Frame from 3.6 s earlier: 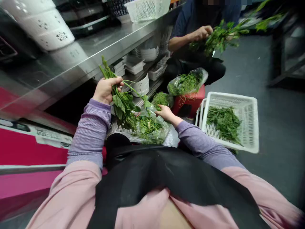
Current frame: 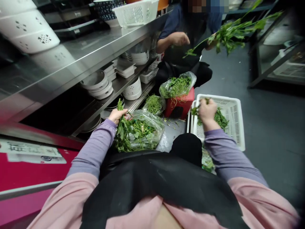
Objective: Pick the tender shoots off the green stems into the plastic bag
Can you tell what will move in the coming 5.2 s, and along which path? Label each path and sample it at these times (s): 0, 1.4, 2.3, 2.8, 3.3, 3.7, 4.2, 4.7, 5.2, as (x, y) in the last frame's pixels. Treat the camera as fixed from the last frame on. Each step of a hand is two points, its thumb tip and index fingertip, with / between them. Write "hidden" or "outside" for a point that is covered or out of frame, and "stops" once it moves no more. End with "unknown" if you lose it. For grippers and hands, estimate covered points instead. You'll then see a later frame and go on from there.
bunch of leafy green stems: (122, 127) (121, 117) (108, 108) (110, 107) (102, 103) (100, 101) (104, 103) (106, 105) (108, 111)
left hand: (130, 111)/(126, 111) (133, 104)/(130, 105) (109, 81)/(103, 88) (114, 83)/(107, 88) (102, 75)/(95, 83) (96, 67)/(90, 79) (102, 74)/(94, 82) (105, 79)/(99, 84) (111, 86)/(105, 91)
right hand: (202, 99)/(198, 102) (139, 118)/(139, 118) (139, 114)/(137, 116) (134, 120)/(137, 118) (144, 116)/(145, 117) (142, 117)/(142, 117) (144, 124)/(145, 126) (135, 118)/(130, 118) (141, 117)/(143, 121)

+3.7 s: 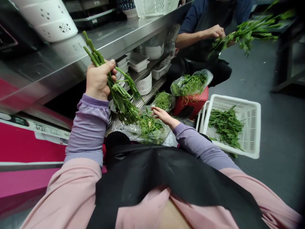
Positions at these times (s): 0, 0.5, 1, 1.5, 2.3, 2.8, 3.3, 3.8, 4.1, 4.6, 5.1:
bunch of leafy green stems: (116, 90) (120, 92) (121, 95) (122, 101) (136, 111) (141, 118) (140, 114) (138, 117) (141, 118) (133, 115) hidden
left hand: (118, 54)/(109, 66) (121, 62)/(113, 70) (123, 68)/(117, 73) (129, 76)/(122, 80) (149, 95)/(144, 96) (156, 101)/(150, 104) (150, 103)/(145, 104) (146, 99)/(146, 99) (147, 100)/(150, 99) (141, 105)/(140, 102) unknown
right hand: (153, 111)/(152, 111) (153, 118)/(154, 121) (146, 111)/(142, 111) (153, 111)/(154, 115) (160, 104)/(161, 108) (154, 103)/(154, 107) (161, 106)/(163, 107) (143, 112)/(143, 111) (141, 111)/(142, 109) (166, 89)/(167, 94) (207, 68)/(202, 74)

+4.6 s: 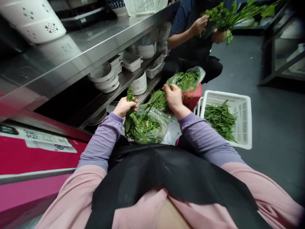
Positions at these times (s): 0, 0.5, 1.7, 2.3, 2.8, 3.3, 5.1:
bunch of leafy green stems: (130, 116) hidden (116, 102) (116, 102) (114, 100) (113, 96) (109, 90)
right hand: (161, 88)/(162, 93) (199, 66)/(195, 72) (156, 112)/(156, 108) (146, 121)/(146, 121) (143, 116)/(143, 116) (150, 114)/(152, 116) unknown

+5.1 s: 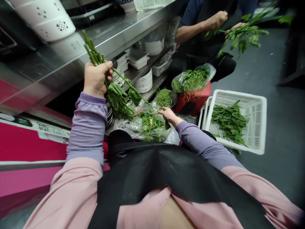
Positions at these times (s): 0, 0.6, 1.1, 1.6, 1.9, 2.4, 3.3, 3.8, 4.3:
bunch of leafy green stems: (112, 88) (114, 92) (114, 92) (118, 92) (118, 95) (122, 102) (136, 111) (138, 114) (132, 119)
left hand: (115, 64)/(107, 66) (114, 67)/(108, 68) (118, 66)/(108, 68) (120, 70)/(113, 70) (123, 70)/(115, 72) (129, 79)/(122, 79) (145, 93)/(140, 96) (148, 99)/(143, 102) (141, 99)/(137, 101)

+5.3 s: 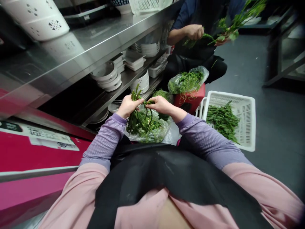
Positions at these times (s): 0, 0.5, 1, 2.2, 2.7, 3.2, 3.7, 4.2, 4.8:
bunch of leafy green stems: (136, 114) (135, 113) (133, 105) (122, 119) (137, 111) (133, 108) (121, 103) (118, 103) (116, 99)
left hand: (146, 100)/(141, 101) (140, 98)/(142, 99) (142, 94)/(140, 95) (132, 105)/(128, 105) (142, 94)/(140, 97) (129, 86)/(129, 90) (116, 79)/(114, 85) (119, 80)/(116, 85) (107, 73)/(107, 80)
right hand: (145, 106)/(146, 108) (148, 106)/(144, 104) (156, 96)/(153, 97) (211, 65)/(211, 66) (145, 109)/(145, 108) (152, 116)/(150, 115) (154, 107)/(153, 108) (143, 116)/(143, 116) (149, 111)/(148, 101)

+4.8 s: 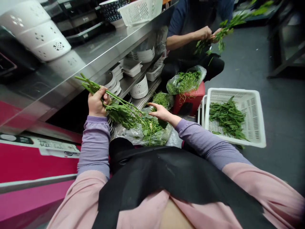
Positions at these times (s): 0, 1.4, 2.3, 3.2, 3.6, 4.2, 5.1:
bunch of leafy green stems: (116, 107) (123, 109) (127, 112) (133, 115) (134, 116) (135, 116) (130, 115)
left hand: (106, 84)/(106, 90) (116, 88)/(115, 92) (127, 94)/(125, 97) (135, 97)/(133, 99) (134, 94)/(133, 97) (135, 95)/(132, 98) (134, 97)/(131, 99)
right hand: (149, 114)/(148, 105) (146, 113)/(144, 114) unknown

